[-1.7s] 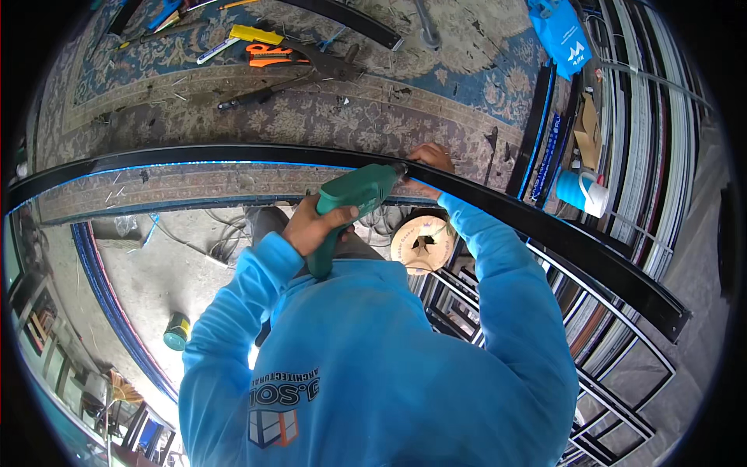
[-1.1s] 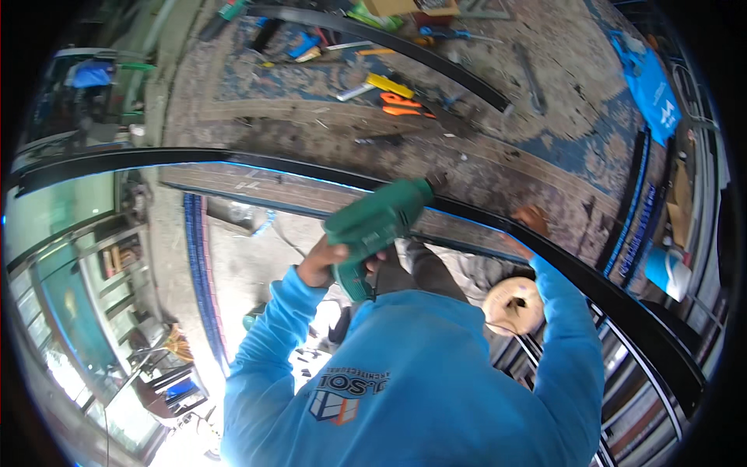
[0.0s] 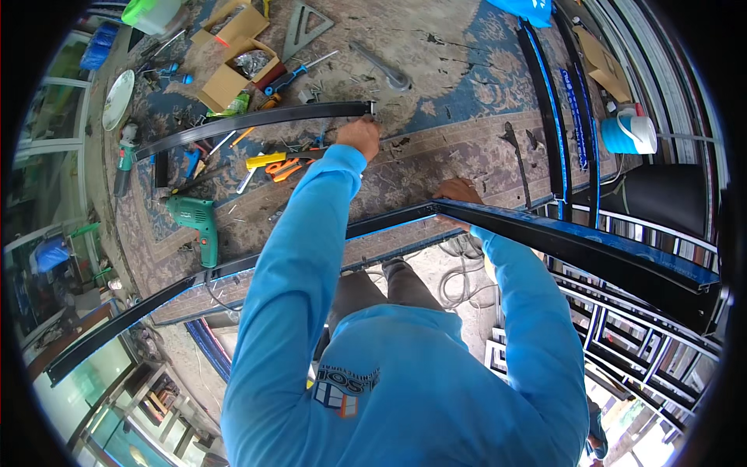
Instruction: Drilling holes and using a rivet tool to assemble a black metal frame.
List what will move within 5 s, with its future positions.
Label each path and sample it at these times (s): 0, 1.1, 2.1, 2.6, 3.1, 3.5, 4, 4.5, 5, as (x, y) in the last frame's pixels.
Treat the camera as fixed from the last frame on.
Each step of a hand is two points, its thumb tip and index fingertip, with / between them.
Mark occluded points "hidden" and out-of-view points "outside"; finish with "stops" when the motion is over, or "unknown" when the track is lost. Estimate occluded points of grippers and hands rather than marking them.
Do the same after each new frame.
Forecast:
three-sided black metal frame with blue tape: (348, 231) (335, 234) (332, 234) (325, 235) (342, 229) (300, 244) (315, 239) stops
hand riveter with yellow grip: (292, 159) (292, 159) (320, 174) (272, 216) (313, 267) (345, 220) (420, 260) (429, 258) (443, 254)
orange-handled snips: (288, 168) (288, 168) (288, 168) (329, 214) (333, 199) (351, 132) stops
left hand: (377, 134)/(375, 130) (344, 129)/(343, 123) (325, 191)/(320, 177) (289, 212)/(276, 200) (305, 227)/(316, 225) (333, 181)/(344, 191) (428, 236)/(422, 238) (437, 231)/(431, 235) (452, 232)/(451, 231)

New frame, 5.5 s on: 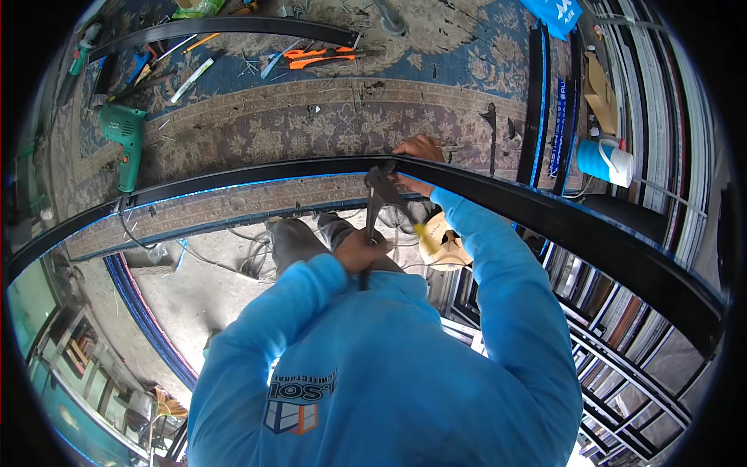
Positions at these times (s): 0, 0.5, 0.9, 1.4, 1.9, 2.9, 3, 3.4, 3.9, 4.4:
hand riveter with yellow grip: (391, 212) (402, 214) (390, 214) (388, 213) (399, 213) (380, 210) (390, 212) (398, 213) (399, 215) (346, 223)
left hand: (400, 237)/(391, 231) (423, 211)/(423, 222) (403, 231)/(407, 224) (395, 251)/(394, 249) (426, 228)/(421, 231) (391, 240)/(393, 227) (408, 231)/(412, 223) (423, 220)/(423, 225) (418, 223)/(424, 224) (367, 254)/(359, 251)

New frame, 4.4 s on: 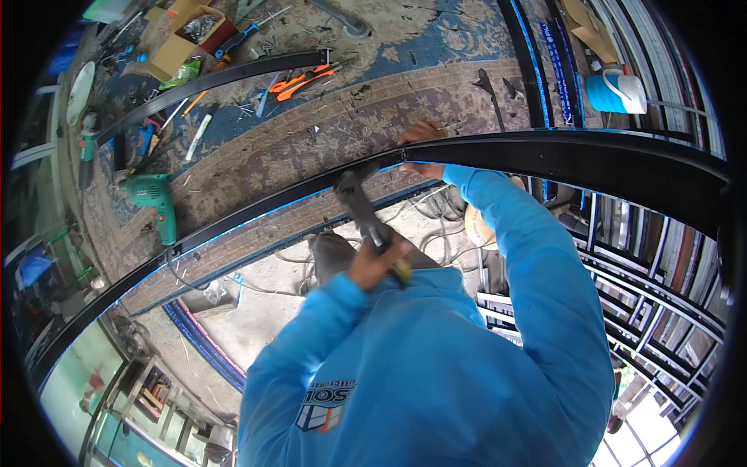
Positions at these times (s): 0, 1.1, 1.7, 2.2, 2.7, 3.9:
green electric drill: (152, 195) (148, 189) (161, 246) (154, 331) (124, 264) (124, 264)
three-sided black metal frame with blue tape: (280, 200) (270, 196) (287, 187) (283, 193) (229, 223) outside
hand riveter with yellow grip: (371, 224) (258, 145) stops
left hand: (399, 249)/(392, 248) (182, 195)/(146, 204) (192, 283)/(167, 257) (171, 360)/(154, 343) (145, 287)/(121, 265) (171, 109)/(162, 85)
right hand: (404, 167)/(406, 147) (407, 164)/(409, 142) (430, 127)/(440, 123) (445, 118)/(455, 125) (505, 154)/(512, 128) unknown

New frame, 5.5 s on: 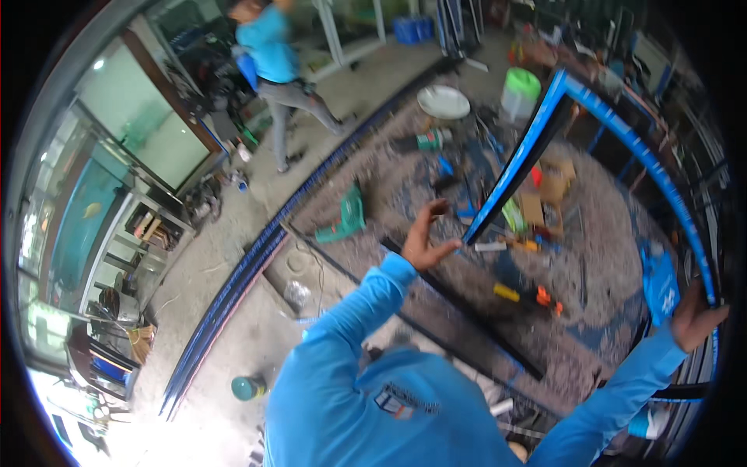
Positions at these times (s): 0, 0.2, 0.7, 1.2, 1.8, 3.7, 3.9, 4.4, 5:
three-sided black metal frame with blue tape: (654, 163) (622, 177) (596, 221) (598, 214) (572, 135) (630, 390) (627, 387) (645, 210) (588, 206)
left hand: (458, 245)/(447, 207) (483, 193)/(464, 159) (455, 175)/(451, 168) (451, 167)/(450, 173) (433, 162)/(437, 174) (351, 108)/(364, 124) (357, 116)/(363, 125) (387, 140)/(390, 155) (371, 160)/(377, 172)

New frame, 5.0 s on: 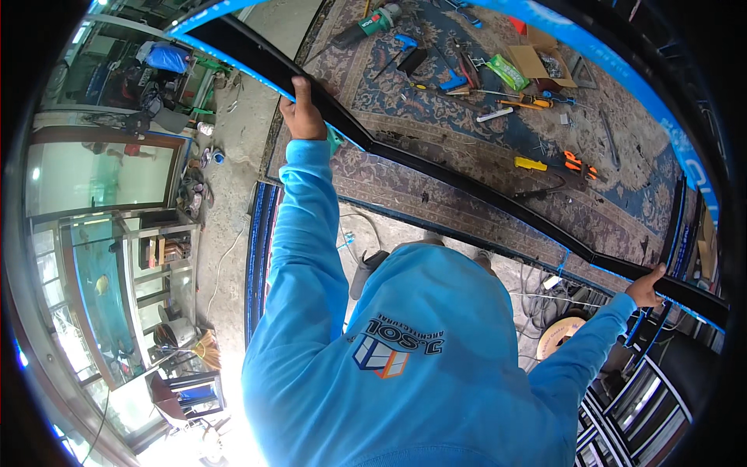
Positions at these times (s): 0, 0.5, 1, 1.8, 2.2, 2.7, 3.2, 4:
green electric drill: (333, 141) (333, 141) (333, 141) (333, 141) (333, 141) (333, 141) (333, 141) (312, 148)
three-sided black metal frame with blue tape: (607, 53) (574, 106) (616, 167) (592, 155) (587, 128) (613, 105) (553, 9) (552, 78)
left hand: (299, 76)/(317, 84) (436, 179)/(430, 168) (583, 265)/(592, 244) (585, 262)/(595, 239) (626, 388)/(647, 367) unknown
right hand: (662, 265)/(655, 275) (630, 259)/(632, 267) (616, 259)/(618, 257) (606, 250)/(608, 250) (606, 244)/(603, 245) (603, 240)/(600, 240) (587, 259)/(595, 245) (587, 268)/(590, 255)

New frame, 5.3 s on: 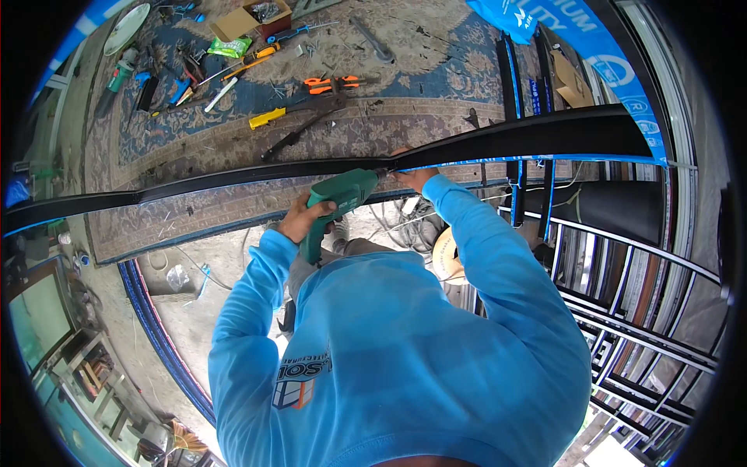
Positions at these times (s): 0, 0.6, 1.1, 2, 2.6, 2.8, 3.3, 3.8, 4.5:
green electric drill: (340, 197) (338, 192) (321, 189) (327, 185) (331, 182) (340, 182) (336, 179) (193, 228) hidden
three-sided black metal frame with blue tape: (595, 53) (354, 30) (348, 87) (343, 214) (348, 76) (345, 33) (271, 72) (263, 137) (308, 132)
left hand: (330, 205)/(332, 197) (327, 200)/(333, 196) (320, 168)/(333, 188) (327, 174)/(336, 190) (326, 164)/(337, 188) (335, 166)/(346, 190) (341, 165)/(346, 179) (171, 188)/(198, 178) (294, 135)/(288, 130)
right hand: (393, 175)/(393, 158) (393, 176)/(393, 160) (395, 175)/(396, 159) (396, 183)/(397, 166) (394, 177)/(395, 160) (395, 174)/(393, 159) (394, 176)/(397, 162) (408, 177)/(413, 160) (415, 189)/(426, 167)

